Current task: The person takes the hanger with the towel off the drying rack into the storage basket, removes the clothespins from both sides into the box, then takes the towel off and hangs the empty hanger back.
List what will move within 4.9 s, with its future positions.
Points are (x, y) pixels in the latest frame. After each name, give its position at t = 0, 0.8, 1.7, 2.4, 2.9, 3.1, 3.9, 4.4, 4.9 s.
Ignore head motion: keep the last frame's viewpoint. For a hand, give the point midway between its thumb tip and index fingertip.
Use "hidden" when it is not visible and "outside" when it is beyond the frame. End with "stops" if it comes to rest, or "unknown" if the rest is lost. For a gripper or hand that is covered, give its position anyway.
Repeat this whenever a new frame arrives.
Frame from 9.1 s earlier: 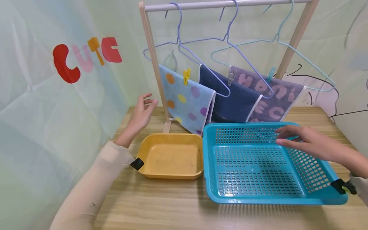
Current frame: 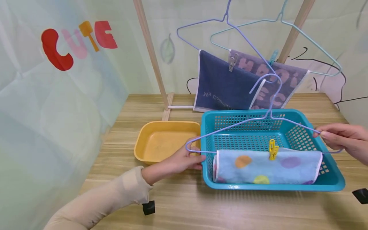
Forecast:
lavender wire hanger: (269, 118) (258, 119) (253, 122) stops
left hand: (196, 147) (199, 157) (198, 154) (198, 154) (198, 154) (198, 153) (189, 134) (218, 128) (252, 133)
right hand: (308, 134) (299, 135) (296, 136) (291, 137) (291, 137) (291, 136) (306, 132) (301, 136) (301, 135)

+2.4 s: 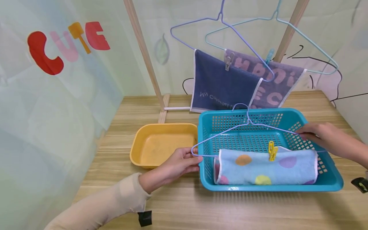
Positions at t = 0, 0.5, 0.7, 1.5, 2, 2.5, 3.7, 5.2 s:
yellow clothespin: (273, 151) (272, 152) (272, 152) (271, 151) (271, 151) (271, 151) (271, 151) (212, 121)
left hand: (196, 156) (196, 156) (195, 155) (186, 136) (215, 129) (250, 134) (267, 147) (209, 120)
right hand: (289, 136) (289, 136) (289, 136) (304, 131) (299, 135) stops

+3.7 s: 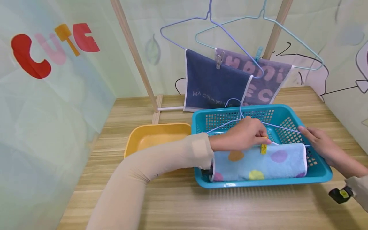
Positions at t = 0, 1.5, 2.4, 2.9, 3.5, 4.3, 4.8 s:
yellow clothespin: (264, 148) (205, 120) (176, 121) (181, 156) stops
left hand: (260, 144) (201, 119) (173, 120) (173, 120) (183, 120) (212, 131) (229, 138)
right hand: (291, 129) (291, 129) (291, 129) (292, 129) (291, 129) (297, 125) (289, 123)

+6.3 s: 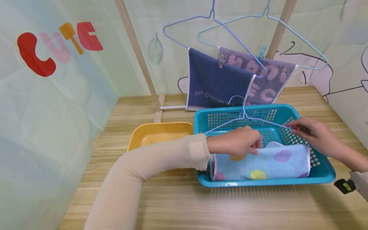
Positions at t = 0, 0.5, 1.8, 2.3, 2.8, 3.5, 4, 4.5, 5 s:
lavender wire hanger: (245, 117) (250, 112) (255, 88) (256, 70) (231, 98) (202, 130) (231, 96) (270, 50) (267, 87)
light blue polka-dot towel: (261, 163) (261, 162) (272, 143) (277, 132) (279, 127) (280, 121) (283, 125) (279, 130) (247, 160)
left hand: (250, 152) (252, 148) (271, 118) (277, 101) (279, 88) (282, 74) (283, 77) (274, 80) (264, 75)
right hand: (281, 129) (287, 125) (293, 118) (294, 118) (297, 118) (302, 117) (307, 114) (305, 109) (306, 108)

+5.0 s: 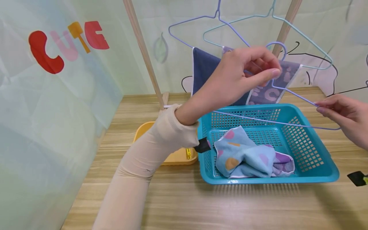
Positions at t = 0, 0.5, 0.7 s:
left hand: (269, 73) (251, 71) (241, 69)

